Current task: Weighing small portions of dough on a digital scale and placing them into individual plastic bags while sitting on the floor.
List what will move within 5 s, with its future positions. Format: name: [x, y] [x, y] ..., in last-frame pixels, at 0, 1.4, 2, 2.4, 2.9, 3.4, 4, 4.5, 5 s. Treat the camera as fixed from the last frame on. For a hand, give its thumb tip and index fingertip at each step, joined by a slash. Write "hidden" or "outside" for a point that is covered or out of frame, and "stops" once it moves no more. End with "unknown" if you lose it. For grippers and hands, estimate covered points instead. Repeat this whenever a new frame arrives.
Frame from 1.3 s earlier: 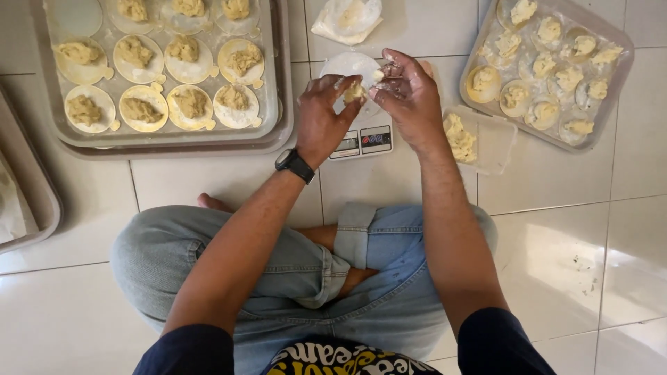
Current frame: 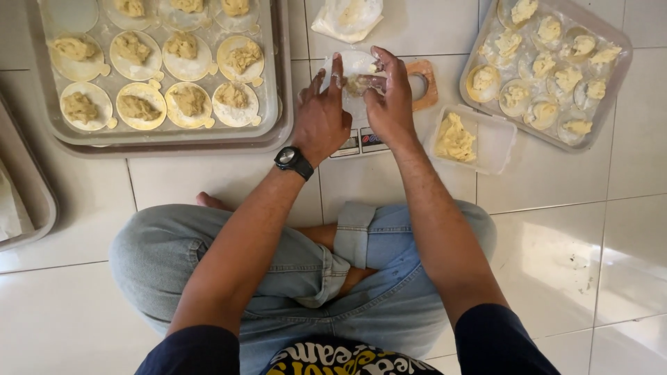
small piece of dough: [355, 85] [344, 72] [352, 83] [348, 82] [352, 83] [356, 83] [345, 81] [350, 92] [358, 78]
left hand: [339, 113]/[332, 57] [345, 81]/[348, 68] [334, 86]/[338, 65] [339, 95]/[345, 73] [348, 98]/[354, 74] [356, 96]/[354, 73] [347, 87]/[347, 78] [331, 68]/[330, 53] [318, 57]/[317, 40]
right hand: [374, 94]/[374, 51] [384, 94]/[383, 39] [359, 95]/[365, 49] [359, 88]/[364, 45] [367, 82]/[368, 44] [361, 84]/[365, 52] [386, 90]/[374, 47] [360, 101]/[373, 48] [362, 84]/[375, 48]

